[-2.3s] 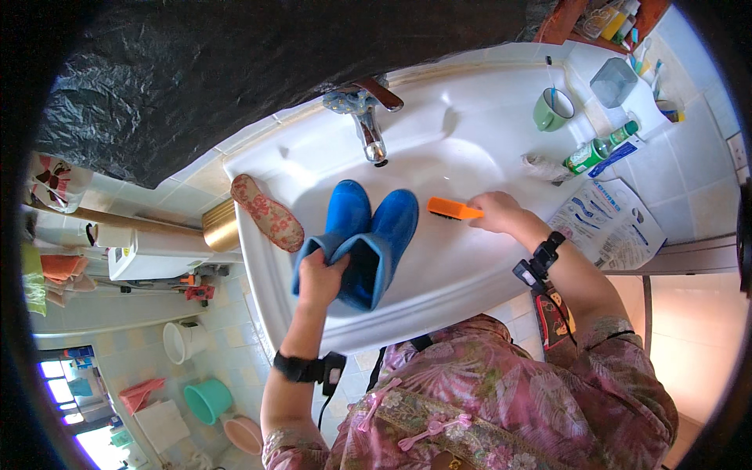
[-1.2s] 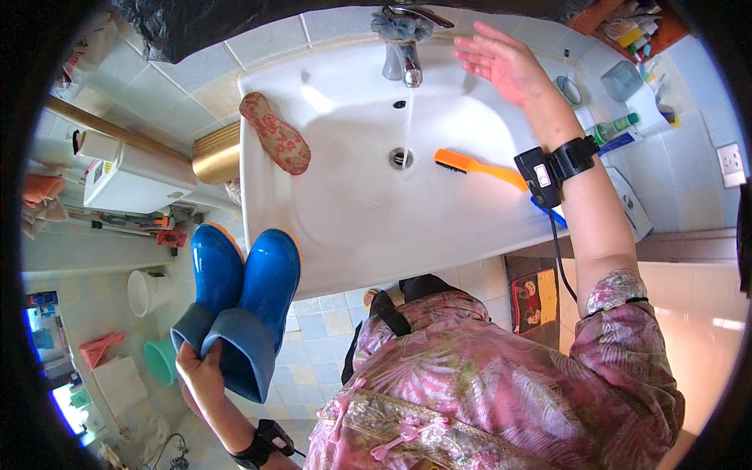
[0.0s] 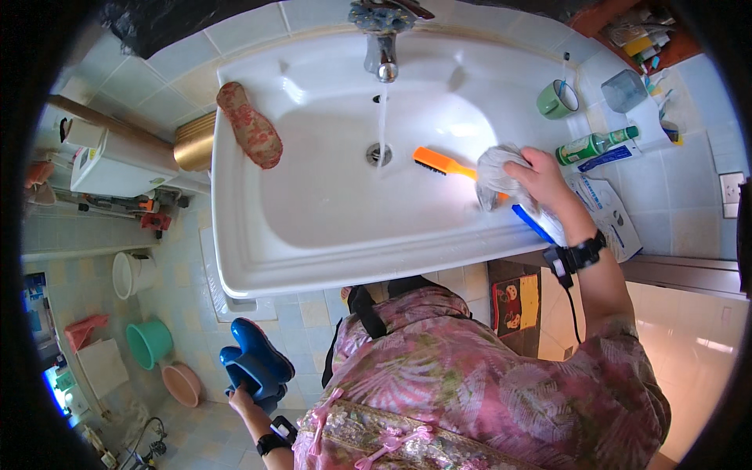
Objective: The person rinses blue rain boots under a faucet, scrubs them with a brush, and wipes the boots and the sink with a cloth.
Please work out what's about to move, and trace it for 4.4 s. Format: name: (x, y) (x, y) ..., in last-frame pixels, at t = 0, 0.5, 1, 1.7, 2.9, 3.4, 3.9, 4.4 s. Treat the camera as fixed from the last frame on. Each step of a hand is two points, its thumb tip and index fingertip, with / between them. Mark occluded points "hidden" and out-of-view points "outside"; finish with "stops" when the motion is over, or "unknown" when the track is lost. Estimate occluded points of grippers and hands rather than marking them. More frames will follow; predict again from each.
blue rain boot: (263, 358) (265, 356) (264, 364) (264, 354) (285, 381) (286, 384) (286, 382) (287, 372)
blue rain boot: (236, 367) (237, 358) (238, 370) (241, 363) (260, 390) (262, 392) (262, 391) (260, 378)
gray cleaning cloth: (502, 176) (429, 215) (256, 229) (461, 168) (343, 151) (356, 154) (354, 245) (386, 221)
left hand: (242, 380)/(239, 380) (247, 375)/(244, 375) (249, 386)/(244, 386) (253, 377)/(251, 377) (275, 406)/(272, 405) (277, 409)/(274, 407) (275, 406)/(275, 406) (277, 396)/(273, 394)
right hand: (505, 170)/(515, 166) (430, 252)/(426, 229) (262, 281)/(258, 268) (479, 125)/(481, 120) (360, 143)/(334, 127) (381, 160)/(352, 160) (370, 245)/(349, 225) (395, 248)/(389, 225)

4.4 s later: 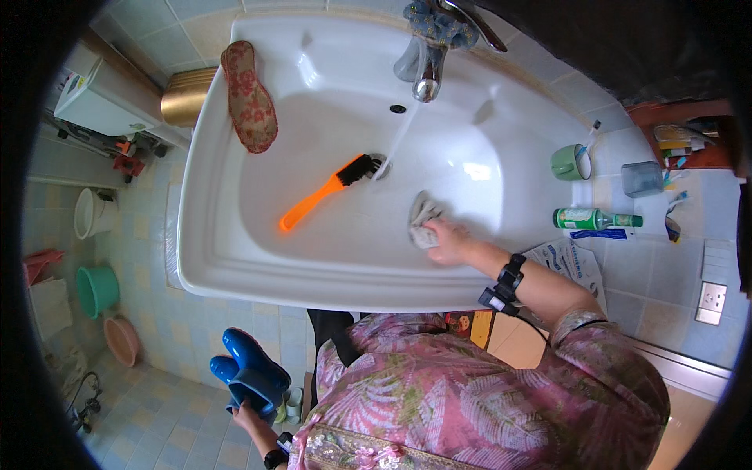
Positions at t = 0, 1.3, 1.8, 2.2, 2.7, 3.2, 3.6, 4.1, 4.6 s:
blue rain boot: (257, 369) (255, 381) (249, 371) (255, 384) (253, 387) (252, 385) (241, 380) (261, 396) (253, 393)
blue rain boot: (226, 372) (226, 387) (220, 376) (228, 391) (227, 395) (227, 394) (216, 389) (239, 412) (231, 406)
gray cleaning cloth: (424, 221) (405, 228) (329, 238) (448, 243) (291, 220) (400, 213) (414, 202) (424, 159) (417, 152)
left hand: (245, 396)/(239, 393) (245, 408)/(240, 407) (237, 398)/(232, 395) (243, 407)/(241, 407) (244, 414)/(240, 412) (243, 409)/(240, 408) (234, 406)/(231, 407) (254, 420)/(252, 421) (249, 419)/(246, 418)
right hand: (429, 249)/(424, 225) (387, 244)/(377, 231) (314, 294)/(297, 277) (436, 310)/(424, 297) (237, 294)/(224, 282) (387, 268)/(381, 250) (396, 239)/(398, 230) (467, 129)/(439, 131) (434, 145)/(425, 129)

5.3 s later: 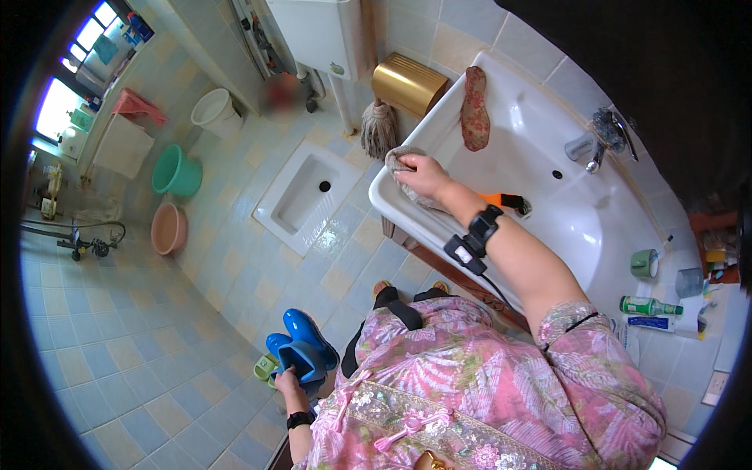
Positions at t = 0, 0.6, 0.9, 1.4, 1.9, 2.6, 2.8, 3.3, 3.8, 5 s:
blue rain boot: (307, 344) (302, 328) (312, 312) (295, 281) (281, 209) (532, 190) (531, 200) (606, 219) (614, 197) (615, 245)
blue rain boot: (278, 347) (272, 332) (278, 308) (252, 273) (230, 175) (476, 146) (491, 147) (437, 169) (459, 176) (455, 178)
gray cleaning cloth: (409, 174) (483, 235) (534, 233) (492, 199) (502, 211) stops
left hand: (291, 367)/(286, 368) (285, 348)/(281, 349) (293, 329)/(287, 328) (268, 301)/(260, 296) (224, 227)/(217, 210) (522, 176)/(515, 173) (506, 148)/(507, 160) (407, 131)/(426, 139) (429, 137)/(453, 141) (488, 160)/(500, 162)
right hand: (395, 172)/(396, 167) (496, 268)/(488, 258) (559, 247)/(562, 242) (506, 207)/(501, 190) (538, 223)/(537, 211) (573, 201)/(543, 187) (568, 212)/(549, 193) (604, 228)/(616, 208) (615, 221)/(650, 191) (636, 262)/(632, 258)

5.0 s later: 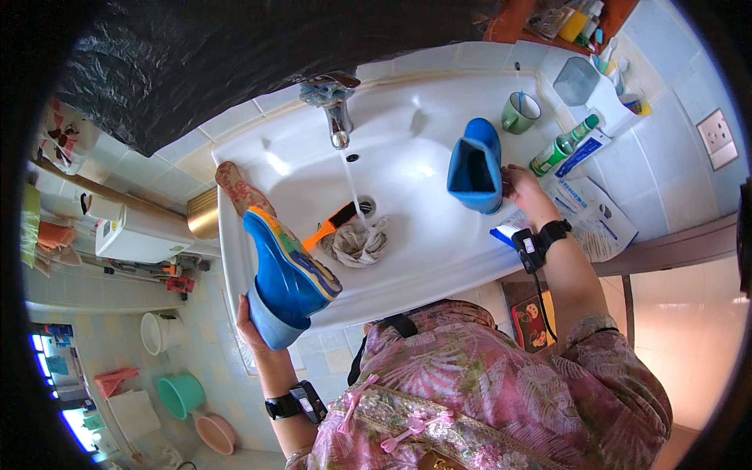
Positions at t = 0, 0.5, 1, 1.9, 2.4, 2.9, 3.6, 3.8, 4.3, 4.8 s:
blue rain boot: (476, 168) (501, 177) stops
blue rain boot: (286, 278) (307, 269) (364, 210) (414, 157) (463, 97) (466, 126) stops
gray cleaning cloth: (357, 241) (357, 241) (357, 241) (357, 241) (367, 240) (376, 240) (365, 230) (362, 220) (367, 220) (365, 203)
left hand: (239, 298)/(255, 280) (247, 293)/(266, 278) (285, 276)/(300, 272) (422, 174)/(412, 165) (499, 121)/(503, 99) (419, 190)/(415, 185) (353, 214)/(352, 214) (341, 196)/(341, 195) (309, 207)/(337, 204) (309, 196)/(333, 196)
right hand: (501, 168)/(497, 166) (492, 196)/(489, 184) (342, 302)/(339, 232) (493, 218)/(486, 199) (547, 219)/(535, 205) (495, 230)/(479, 214) (379, 227)/(375, 193) (349, 216)/(345, 180) (324, 202)/(329, 207) (330, 194)/(337, 194)

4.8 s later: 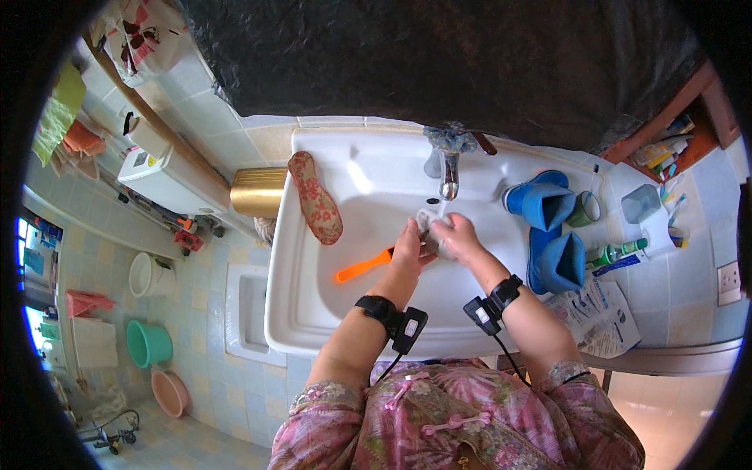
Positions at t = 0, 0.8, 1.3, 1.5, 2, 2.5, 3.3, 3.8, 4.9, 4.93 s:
gray cleaning cloth: (431, 233) (430, 249) (429, 239) (432, 237) (436, 234) (440, 252) (438, 243) (441, 246) (435, 245) (432, 246)
left hand: (410, 216)/(429, 224) (410, 219)/(430, 225) (427, 198)/(434, 199) (443, 197)/(451, 199) (422, 218)/(419, 217) (424, 223)/(435, 227) (413, 220)/(432, 221) (417, 219)/(437, 223) (411, 227)/(423, 232) (409, 226)/(426, 230)
right hand: (434, 223)/(437, 225) (422, 229)/(421, 231) (456, 220)/(454, 227) (465, 215)/(463, 210) (456, 210)/(453, 213) (444, 224)/(445, 219) (440, 218)/(451, 219) (447, 213)/(456, 221) (425, 234)/(427, 227) (422, 235)/(423, 229)

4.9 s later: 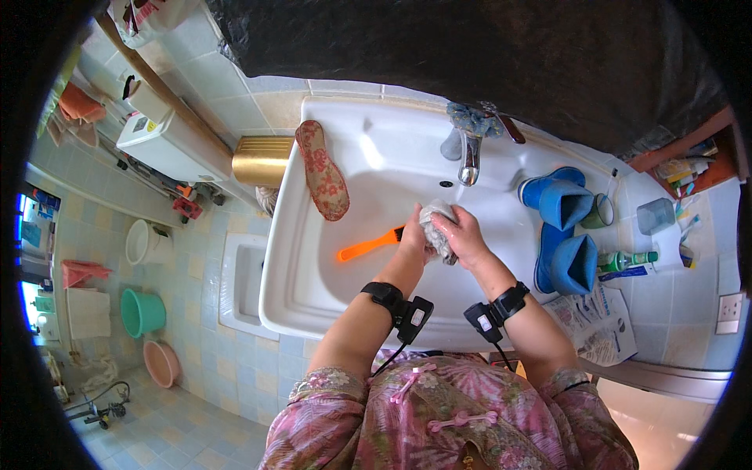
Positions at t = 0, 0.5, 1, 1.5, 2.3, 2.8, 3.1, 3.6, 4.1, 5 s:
gray cleaning cloth: (438, 228) (453, 226) (474, 214) (465, 208) (459, 223) (457, 233) (450, 247) (431, 200) (426, 202) (430, 250)
left hand: (421, 205)/(438, 211) (439, 224)/(430, 204) (436, 225)/(435, 213) (456, 211)/(460, 185) (459, 213)/(463, 214) (461, 243)/(468, 243) (455, 255)/(462, 258) (448, 237)/(442, 229) (447, 234)/(422, 211) (452, 269)/(445, 263)
right hand: (436, 216)/(436, 210) (462, 204)/(461, 202) (506, 195)/(494, 193) (450, 247)/(455, 219) (461, 213)/(462, 209) (483, 215)/(470, 213) (448, 231)/(441, 213) (420, 204)/(428, 186) (414, 199)/(430, 191) (430, 225)/(423, 224)

